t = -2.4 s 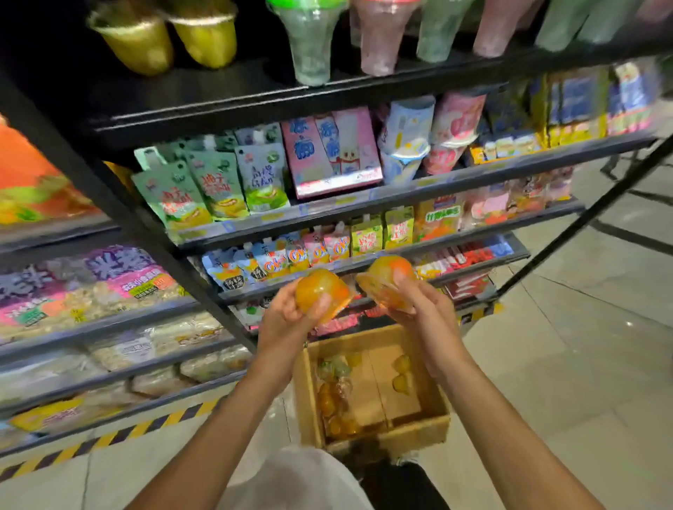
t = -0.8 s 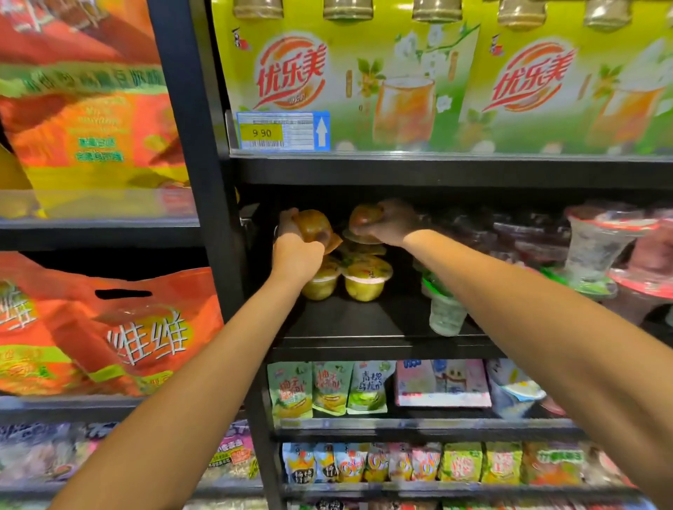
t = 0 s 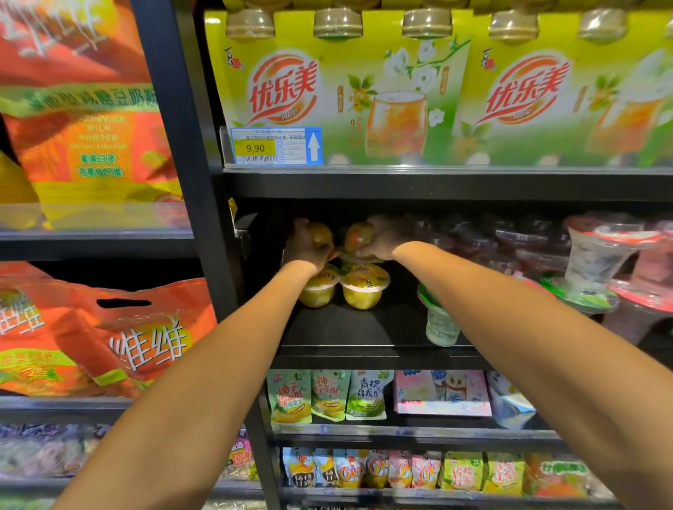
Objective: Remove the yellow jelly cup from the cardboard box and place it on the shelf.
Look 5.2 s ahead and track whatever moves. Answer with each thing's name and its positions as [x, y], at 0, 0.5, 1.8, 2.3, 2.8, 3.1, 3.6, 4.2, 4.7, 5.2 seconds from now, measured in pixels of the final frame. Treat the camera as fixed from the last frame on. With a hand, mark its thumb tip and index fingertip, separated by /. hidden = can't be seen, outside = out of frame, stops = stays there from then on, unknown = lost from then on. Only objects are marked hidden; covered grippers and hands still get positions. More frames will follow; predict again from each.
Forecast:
left hand: [332, 245]/[305, 221] [346, 272]/[330, 262] outside outside outside outside outside outside outside outside
right hand: [357, 253]/[372, 224] [380, 269]/[382, 236] outside outside outside outside outside outside outside outside

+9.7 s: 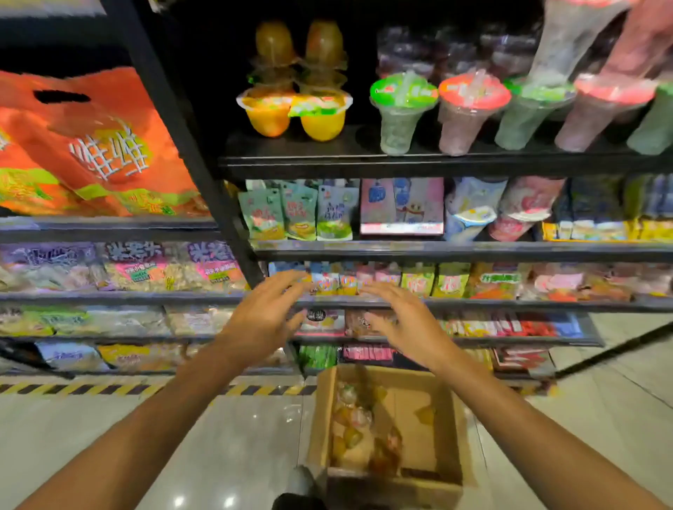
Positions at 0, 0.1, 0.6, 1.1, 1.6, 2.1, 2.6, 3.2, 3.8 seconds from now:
orange jelly cup: hidden hidden [395, 433] [395, 433] [389, 432] [377, 434] [367, 433] [376, 423] [359, 352]
orange jelly cup: hidden hidden [384, 457] [384, 457] [384, 457] [383, 457] [382, 456] [399, 431] [428, 364]
left hand: [303, 313]/[309, 284] [319, 357]/[325, 335] [366, 450]/[370, 430] [370, 460]/[370, 447] [377, 445]/[373, 434] [381, 451]/[372, 432] [370, 447]/[362, 431] [379, 440]/[369, 420] [370, 377]/[349, 343]
right hand: [366, 316]/[363, 289] [389, 359]/[385, 336] [430, 462]/[433, 445] [387, 444]/[401, 435] [387, 434]/[394, 431] [379, 448]/[380, 436] [372, 458]/[385, 455] [389, 440]/[396, 425] [413, 393]/[438, 355]

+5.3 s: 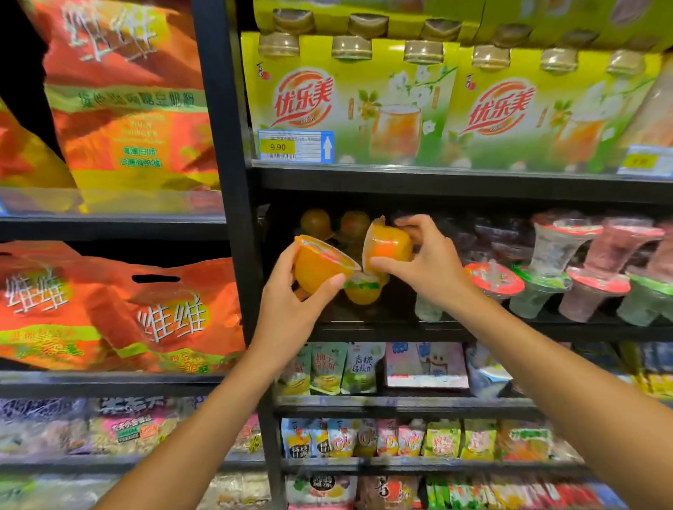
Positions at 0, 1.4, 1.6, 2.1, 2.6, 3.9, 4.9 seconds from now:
orange jelly cup: [321, 265] [318, 236] stops
orange jelly cup: [387, 248] [357, 238] [357, 238] [358, 239] stops
left hand: [342, 277]/[310, 240] [336, 248]/[305, 232] [334, 246]/[307, 231] [332, 248]/[305, 236] [366, 334]/[362, 292] outside outside
right hand: [372, 264]/[396, 222] [348, 256]/[367, 239] [343, 258]/[362, 241] [348, 256]/[363, 250] [404, 321]/[395, 283] outside outside

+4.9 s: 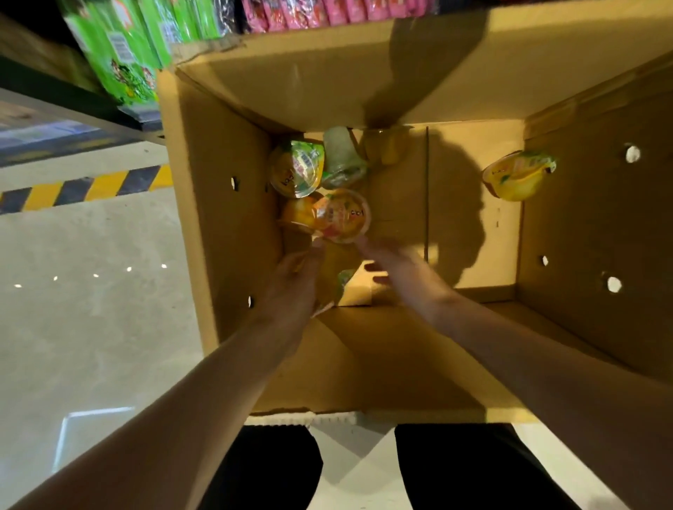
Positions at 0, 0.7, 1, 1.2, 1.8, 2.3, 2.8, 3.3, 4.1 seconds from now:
yellow jelly cup with green lid: [334, 268] [331, 281] [365, 329] hidden hidden hidden hidden hidden hidden
orange jelly cup with orange lid: [342, 216] [358, 231] [426, 276] [671, 398] hidden hidden hidden hidden hidden
left hand: [323, 233]/[326, 248] [311, 251]/[325, 261] [338, 254]/[320, 278] unknown
right hand: [353, 238]/[353, 250] [361, 214]/[356, 238] [469, 247]/[422, 263] outside/[620, 303] unknown

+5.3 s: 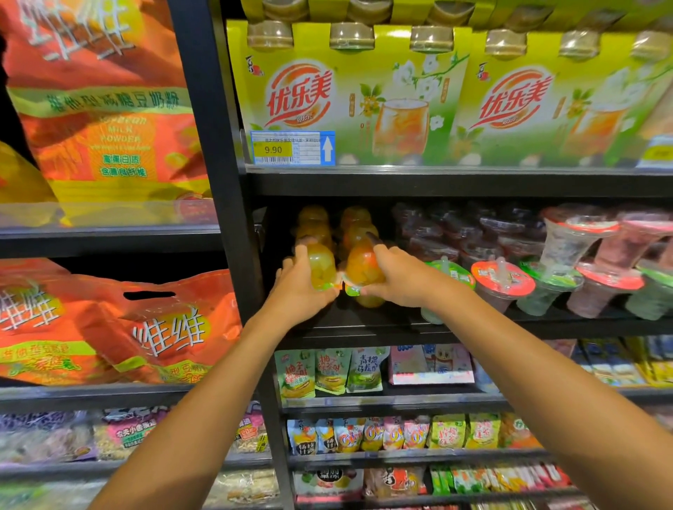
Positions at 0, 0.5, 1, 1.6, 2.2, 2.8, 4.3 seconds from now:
left hand: [338, 292]/[307, 250] [382, 332]/[375, 273] outside/[489, 499] outside outside outside outside
right hand: [360, 292]/[371, 259] [440, 359]/[428, 302] outside/[528, 501] outside outside outside outside

